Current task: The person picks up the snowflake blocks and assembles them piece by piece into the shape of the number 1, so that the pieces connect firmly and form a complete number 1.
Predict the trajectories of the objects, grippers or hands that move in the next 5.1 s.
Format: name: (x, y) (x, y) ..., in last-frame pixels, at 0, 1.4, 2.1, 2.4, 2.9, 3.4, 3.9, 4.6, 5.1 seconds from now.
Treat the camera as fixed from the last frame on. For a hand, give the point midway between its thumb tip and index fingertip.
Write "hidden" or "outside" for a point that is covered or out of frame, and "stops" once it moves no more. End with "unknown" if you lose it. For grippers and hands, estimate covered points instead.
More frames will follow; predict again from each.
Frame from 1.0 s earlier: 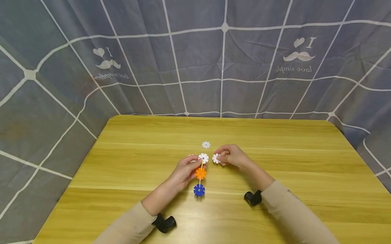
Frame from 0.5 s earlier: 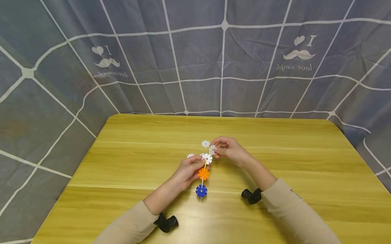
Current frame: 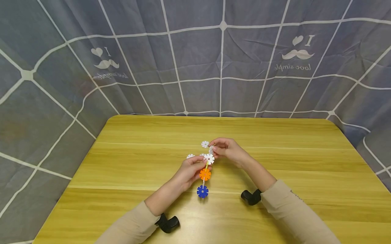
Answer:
blue, orange and white snowflake block chain: (205, 175) (205, 172) (204, 174) (204, 176) (201, 176) (201, 179) (203, 182) stops
white snowflake block: (211, 150) (207, 149) (207, 150) (206, 154) (205, 155) (204, 156) (205, 159) stops
right hand: (209, 148) (204, 145) (203, 147) (203, 151) (203, 153) (207, 150) (209, 144) (204, 143) (202, 145)

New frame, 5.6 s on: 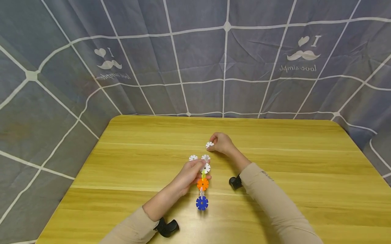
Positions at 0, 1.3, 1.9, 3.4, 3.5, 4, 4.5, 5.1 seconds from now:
white snowflake block: (210, 144) (212, 153) (212, 156) (212, 158) (211, 158) (208, 156) stops
right hand: (207, 146) (208, 152) stops

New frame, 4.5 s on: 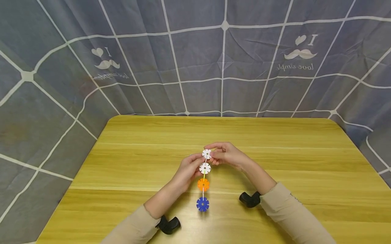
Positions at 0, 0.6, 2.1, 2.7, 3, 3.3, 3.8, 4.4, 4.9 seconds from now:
blue, orange and white snowflake block chain: (203, 184) (203, 185) (198, 192) (202, 192) (204, 191) stops
white snowflake block: (206, 161) (205, 162) (200, 168) (205, 167) (207, 166) stops
white snowflake block: hidden hidden (207, 155) (214, 148) (214, 148) (214, 150) stops
right hand: (205, 152) (206, 153) (205, 158) (212, 147) (212, 146) (211, 148) (212, 149) (210, 149) (208, 145)

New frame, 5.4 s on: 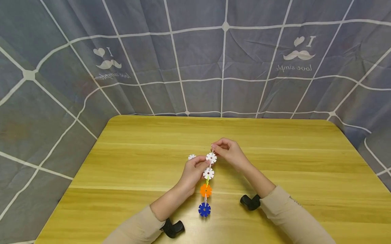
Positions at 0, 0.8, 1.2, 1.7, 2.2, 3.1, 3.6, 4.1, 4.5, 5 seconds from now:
blue, orange and white snowflake block chain: (206, 190) (209, 192) (208, 193) (206, 195) (205, 196) (208, 196) (209, 194) (211, 195) (210, 197) (209, 198)
left hand: (209, 161) (210, 162) (209, 163) (210, 165) (210, 163) (210, 159) (211, 155) (211, 153) (213, 155) (211, 157)

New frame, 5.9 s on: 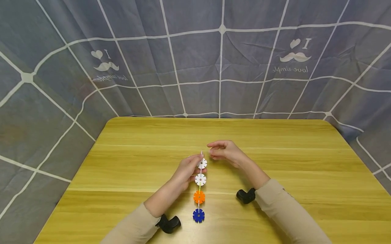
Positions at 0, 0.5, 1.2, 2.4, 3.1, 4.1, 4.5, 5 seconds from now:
blue, orange and white snowflake block chain: (199, 197) (185, 195) (182, 195) (193, 198) (195, 200) (198, 200) (201, 197) (203, 191)
white snowflake block: (201, 171) (186, 169) (183, 170) (197, 173) (200, 174) (204, 174) (205, 171) (204, 165)
white snowflake block: (202, 163) (187, 162) (184, 162) (199, 164) (203, 165) (207, 165) (206, 162) (204, 157)
white snowflake block: (202, 155) (186, 154) (183, 155) (199, 156) (203, 157) (206, 158) (206, 155) (203, 150)
white snowflake block: (190, 158) (190, 158) (191, 158) (207, 150) (206, 148) (207, 150) (205, 148) (203, 143)
left hand: (202, 157) (187, 156) (183, 156) (199, 158) (202, 158) (205, 159) (204, 153) (201, 148)
right hand: (207, 150) (198, 152) (188, 162) (205, 148) (204, 147) (204, 149) (204, 146) (208, 149)

